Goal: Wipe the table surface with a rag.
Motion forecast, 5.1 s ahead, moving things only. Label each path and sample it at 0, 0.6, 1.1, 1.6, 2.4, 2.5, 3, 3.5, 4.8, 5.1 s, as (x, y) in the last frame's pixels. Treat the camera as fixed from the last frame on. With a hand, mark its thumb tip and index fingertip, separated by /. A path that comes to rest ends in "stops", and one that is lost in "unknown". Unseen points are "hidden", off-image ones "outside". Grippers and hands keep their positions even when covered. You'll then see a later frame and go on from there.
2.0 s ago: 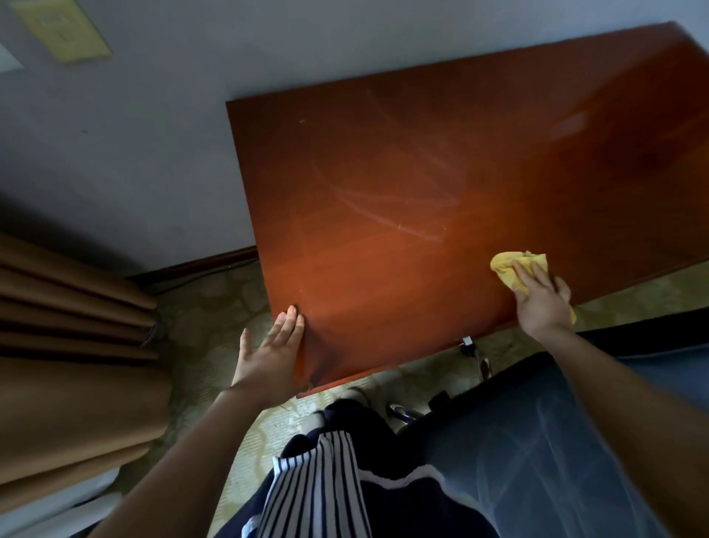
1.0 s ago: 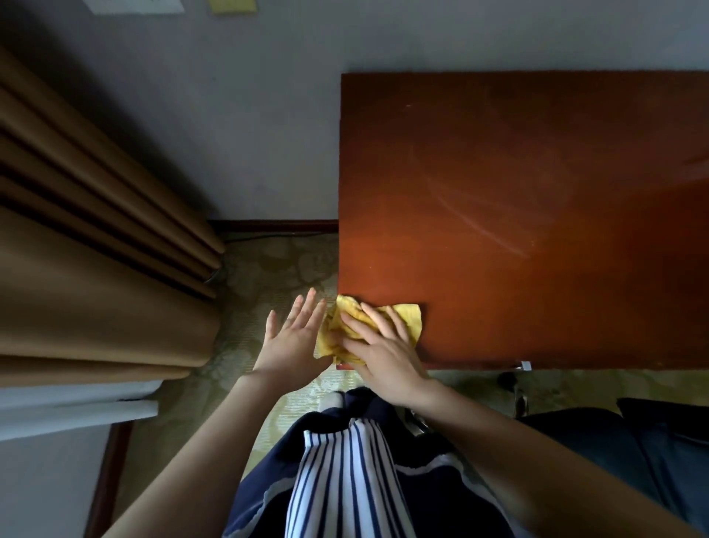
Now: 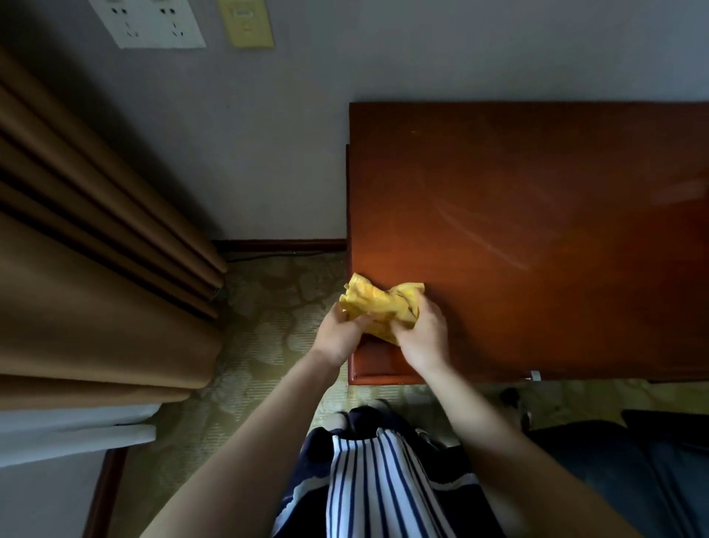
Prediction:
yellow cleaning rag: (381, 306) (389, 316) (500, 278) (464, 289) (418, 255) (406, 233) (388, 212) (473, 288) (537, 314) (624, 302)
left hand: (373, 311)/(364, 310) (360, 298)/(367, 291) (405, 286)/(411, 282) (385, 301)/(393, 299) (368, 269)/(355, 240) (358, 258)/(347, 230) (370, 251)/(352, 202) (422, 314)/(387, 238) (436, 312)/(390, 236) (438, 310)/(389, 236)
right hand: (392, 320)/(413, 288) (415, 318)/(414, 316) (474, 310)/(470, 297) (477, 271)/(479, 248) (403, 271)/(399, 249) (392, 248)/(388, 228) (372, 224)/(368, 205) (458, 303)/(457, 281) (523, 324)/(521, 307) (617, 308)/(620, 295)

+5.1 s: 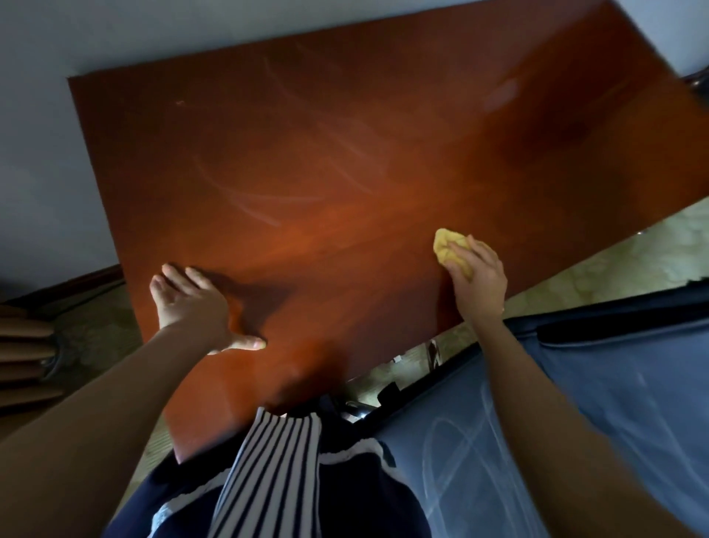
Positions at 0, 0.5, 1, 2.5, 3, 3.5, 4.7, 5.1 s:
yellow cleaning rag: (455, 251) (339, 274) (402, 311) (403, 270) (342, 181) (274, 270) (211, 211) (211, 312)
left hand: (270, 337)/(179, 266) (270, 338)/(179, 270) (271, 338)/(181, 267) (272, 337)/(182, 268) (272, 338)/(180, 267) (268, 340)/(181, 266) (186, 288)/(126, 207) (104, 271)/(116, 218)
right hand: (450, 260)/(451, 243) (323, 289)/(316, 264) (392, 330)/(383, 313) (398, 290)/(383, 271) (325, 187)/(322, 170) (272, 294)/(249, 281) (198, 231)/(179, 209) (213, 343)/(183, 337)

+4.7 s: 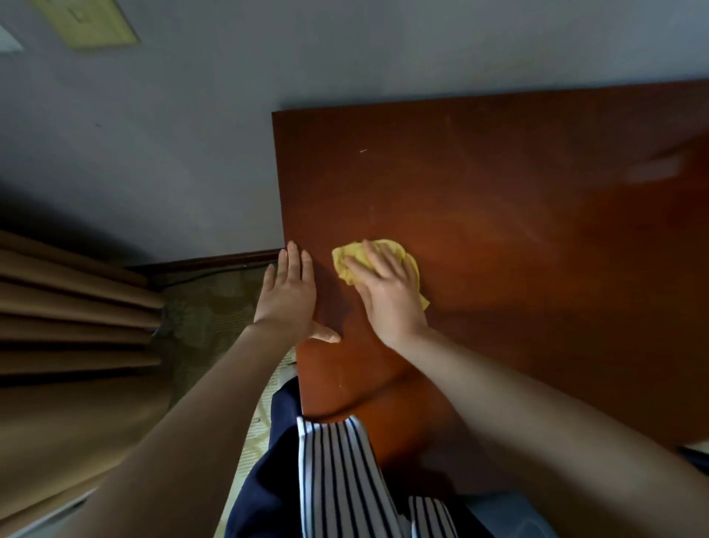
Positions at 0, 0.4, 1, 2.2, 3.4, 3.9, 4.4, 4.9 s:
yellow cleaning rag: (377, 266) (363, 374) (321, 300) (426, 179) (369, 184) (304, 118) (335, 198) (398, 195)
left hand: (339, 339)/(303, 247) (274, 306)/(292, 256) (243, 318)/(250, 263) (326, 216)/(285, 191) (316, 214)/(287, 188) (317, 211)/(279, 190) stops
right hand: (360, 284)/(346, 257) (360, 406)/(334, 393) (331, 319)/(303, 311) (421, 195)/(413, 174) (375, 203)/(354, 189) (290, 126)/(280, 111) (334, 219)/(316, 212) (404, 211)/(383, 203)

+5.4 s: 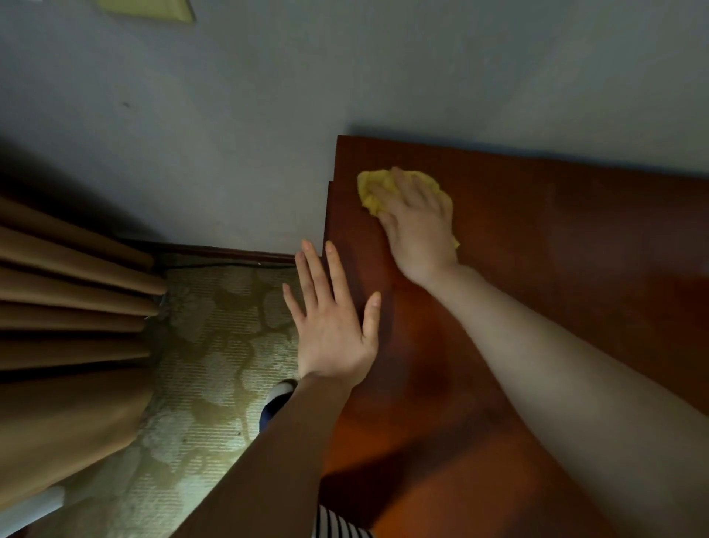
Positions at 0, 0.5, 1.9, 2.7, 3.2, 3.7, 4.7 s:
yellow cleaning rag: (402, 196) (393, 342) (537, 367) (697, 409) (645, 329) (552, 446) outside
left hand: (372, 289)/(326, 245) (361, 313)/(334, 264) (485, 429)/(450, 310) (485, 429)/(450, 308) (487, 429)/(450, 307) (489, 429)/(453, 309) (530, 342)/(489, 238)
right hand: (383, 209)/(372, 181) (367, 380)/(340, 351) (519, 381)/(501, 343) (684, 427)/(684, 389) (611, 323)/(626, 293) (526, 473)/(516, 438) (692, 291)/(700, 269)

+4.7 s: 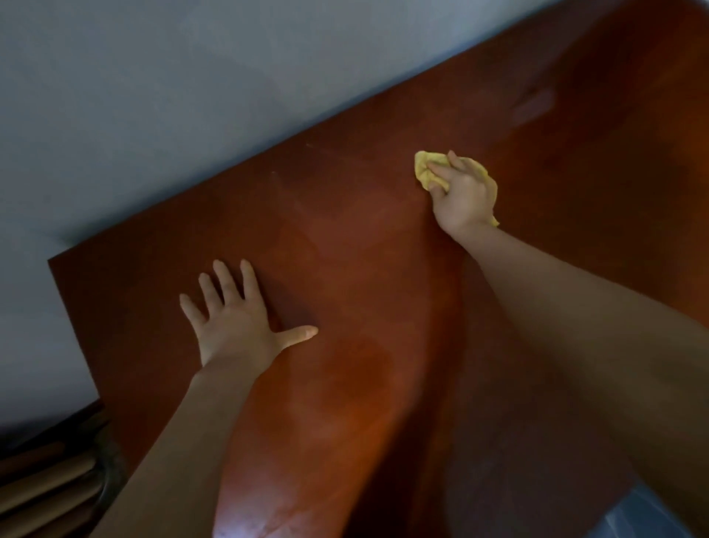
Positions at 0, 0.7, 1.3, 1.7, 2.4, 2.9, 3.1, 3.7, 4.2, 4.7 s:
yellow cleaning rag: (451, 177) (382, 318) (416, 199) (350, 133) (323, 287) (314, 207) (288, 165) (216, 285) (219, 426) (92, 260)
left hand: (318, 322)/(240, 256) (315, 322)/(240, 255) (319, 321)/(240, 256) (319, 321)/(238, 254) (282, 335)/(243, 254) (220, 366)/(186, 259) (201, 370)/(150, 266) (190, 418)/(99, 341) (176, 494)/(97, 379) (175, 493)/(88, 384)
right hand: (433, 181)/(431, 159) (375, 348)/(352, 328) (406, 213)/(395, 189) (332, 142)/(326, 117) (329, 319)/(293, 305) (319, 227)/(292, 212) (284, 178)/(267, 158) (212, 312)/(178, 296) (232, 447)/(205, 460) (107, 278)/(80, 264)

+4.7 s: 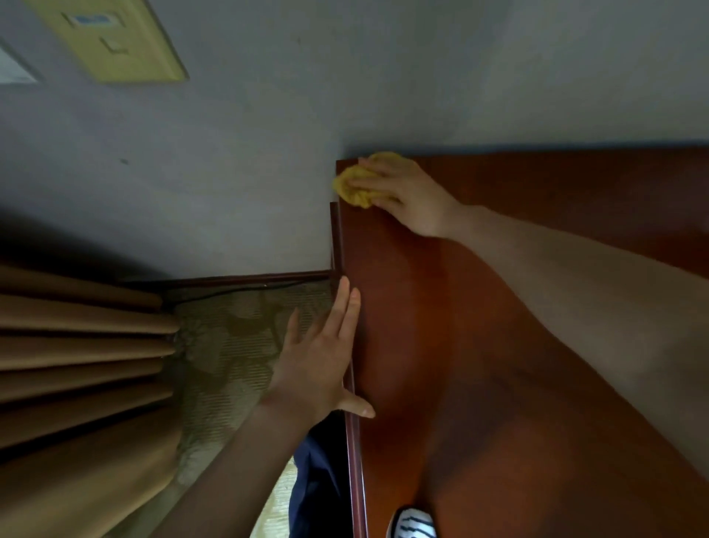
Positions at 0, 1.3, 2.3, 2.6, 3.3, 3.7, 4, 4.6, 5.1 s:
yellow cleaning rag: (371, 180) (558, 232) (529, 292) (653, 300) (628, 167) (601, 264) (683, 235) outside (592, 222)
left hand: (375, 413)/(353, 285) (482, 317)/(422, 230) (482, 318)/(422, 229) (534, 261)/(485, 219) (555, 261)/(522, 218) (564, 260)/(539, 214) (567, 260)/(546, 213) (562, 259)/(530, 218) (566, 259)/(544, 212)
right hand: (375, 201)/(357, 177) (552, 256)/(534, 232) (510, 311)/(495, 277) (634, 319)/(635, 286) (608, 166)/(604, 142) (593, 287)/(565, 261) (672, 255)/(659, 232) outside (571, 241)/(560, 208)

